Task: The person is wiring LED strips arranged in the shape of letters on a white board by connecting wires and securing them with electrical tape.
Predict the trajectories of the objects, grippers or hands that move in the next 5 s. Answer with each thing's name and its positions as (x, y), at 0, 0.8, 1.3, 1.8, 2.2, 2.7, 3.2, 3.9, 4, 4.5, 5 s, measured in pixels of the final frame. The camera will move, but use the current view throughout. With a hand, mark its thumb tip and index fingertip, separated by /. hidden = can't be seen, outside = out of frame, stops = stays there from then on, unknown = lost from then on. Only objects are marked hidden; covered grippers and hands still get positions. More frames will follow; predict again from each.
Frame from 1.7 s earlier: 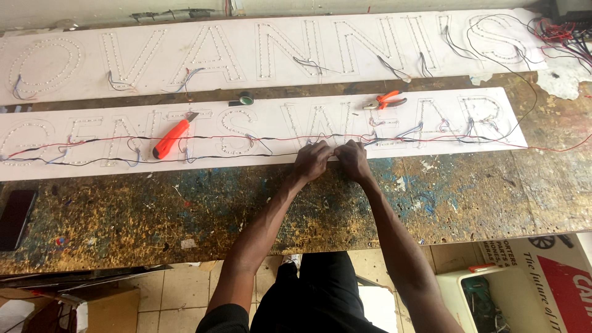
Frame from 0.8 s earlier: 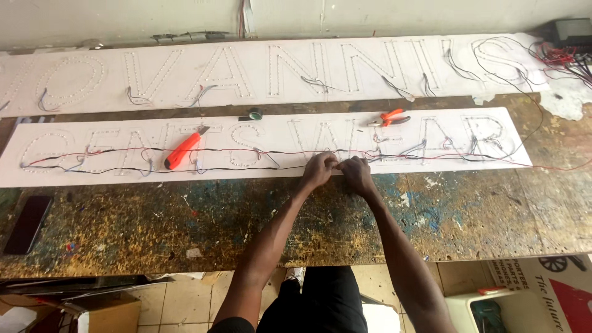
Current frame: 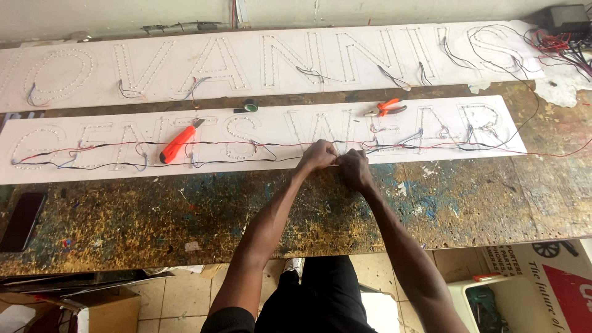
left hand: (337, 158)/(339, 157) (334, 158)/(335, 158) (333, 159)/(334, 160) (332, 163)/(331, 166) (328, 165)/(332, 159) (333, 160)/(333, 163) (331, 161)/(334, 162) (333, 157)/(331, 161) (333, 158)/(331, 162) (329, 155)/(329, 157) (326, 154)/(327, 152)
right hand: (334, 161)/(336, 161) (338, 156)/(338, 163) (335, 158)/(336, 164) (335, 162)/(337, 163) (335, 160)/(338, 166) (336, 161)/(338, 167) (336, 163)/(336, 165) (338, 159)/(335, 159) (338, 159)/(336, 160) (349, 154)/(350, 155) (354, 150)/(354, 152)

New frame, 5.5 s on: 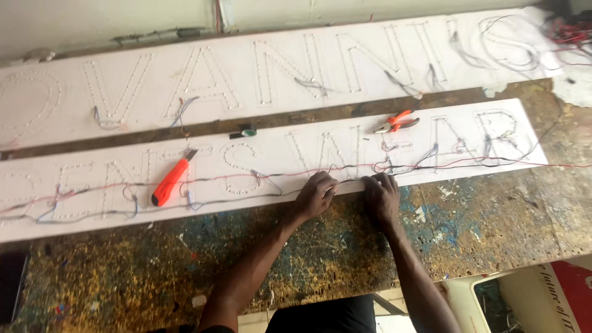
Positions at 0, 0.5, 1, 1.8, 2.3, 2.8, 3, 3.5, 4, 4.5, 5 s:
long black wire: (346, 181) (349, 180) (352, 178) (353, 178) (354, 178) (352, 177) (352, 177) (353, 180) (329, 182) stops
left hand: (337, 188)/(339, 185) (341, 181)/(343, 180) (342, 184)/(341, 185) (339, 185)/(335, 183) (335, 184)/(337, 182) (335, 184)/(336, 182) (335, 184)/(335, 183) (358, 193)/(359, 188) (314, 165)/(317, 160) (286, 155)/(288, 152) (245, 130)/(247, 124)
right hand: (367, 181)/(363, 180) (362, 185)/(360, 182) (373, 178)/(367, 181) (393, 176)/(396, 177) (396, 181)/(397, 179) (386, 185)/(384, 183) (387, 187)/(384, 183) (358, 193)/(356, 191) (415, 153)/(419, 141) (340, 180)/(337, 170) (338, 183)/(334, 172)

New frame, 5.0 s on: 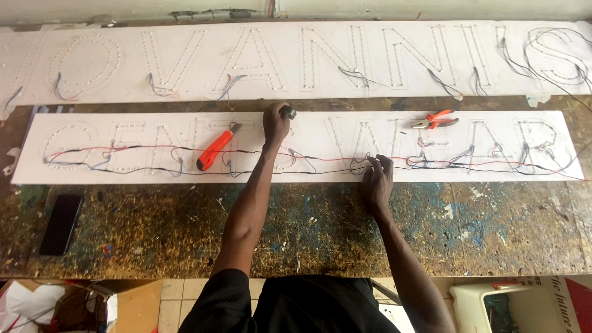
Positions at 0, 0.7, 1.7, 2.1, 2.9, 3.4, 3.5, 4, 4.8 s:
roll of black electrical tape with green core: (288, 113) (280, 110) (290, 133) (301, 133) (330, 144) (335, 146) (336, 146) (340, 147) (348, 156)
left hand: (286, 108)/(287, 104) (281, 100)/(282, 96) (295, 126)/(299, 126) (306, 126)/(310, 125) (336, 136)/(338, 134) (342, 137)/(345, 132) (344, 139)/(346, 132) (342, 143)/(350, 132) (355, 151)/(361, 147)
right hand: (369, 168)/(368, 158) (368, 167)/(366, 157) (309, 162)/(307, 169) (337, 156)/(330, 162) (335, 158)/(334, 154) (337, 156)/(337, 157) (338, 156)/(337, 156) (343, 154)/(338, 153) (350, 166)/(348, 159)

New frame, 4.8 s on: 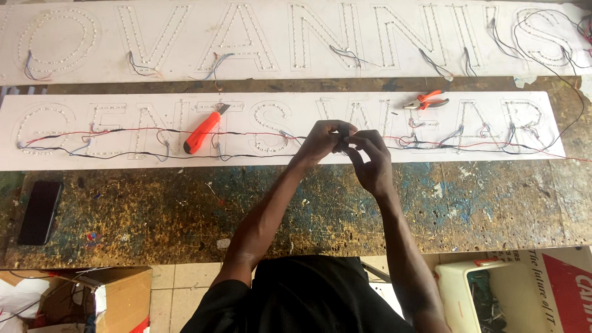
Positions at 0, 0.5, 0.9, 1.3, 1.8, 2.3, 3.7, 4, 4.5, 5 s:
roll of black electrical tape with green core: (344, 138) (352, 134) (352, 135) (352, 136) (350, 139) (352, 146) (369, 166) (361, 154) (380, 163) (424, 176)
long black wire: (342, 151) (344, 147) (340, 146) (339, 143) (341, 145) (347, 151) (382, 162) (384, 143) (382, 137) (388, 138)
left hand: (351, 133)/(357, 129) (356, 133)/(364, 133) (359, 136)/(364, 139) (357, 139)/(361, 142) (357, 143)/(364, 149) (361, 148)/(365, 155) (371, 157)/(376, 166) (360, 139)/(372, 148) (367, 148)/(367, 146) (370, 147)/(371, 142)
right hand: (347, 147)/(345, 140) (362, 134)/(358, 135) (360, 133)/(360, 133) (360, 135)/(367, 130) (357, 138)/(363, 136) (359, 143)/(362, 143) (379, 159)/(378, 157) (361, 164)/(376, 152) (371, 163)/(377, 155) (423, 173)/(431, 163)

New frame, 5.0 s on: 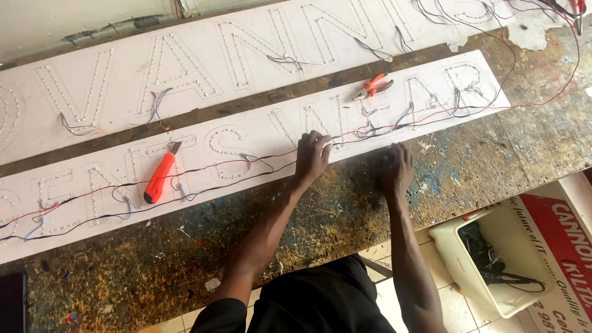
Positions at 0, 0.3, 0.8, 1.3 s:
left hand: (330, 146)/(330, 140) (330, 138)/(329, 139) (326, 142)/(328, 143) (328, 140)/(331, 127)

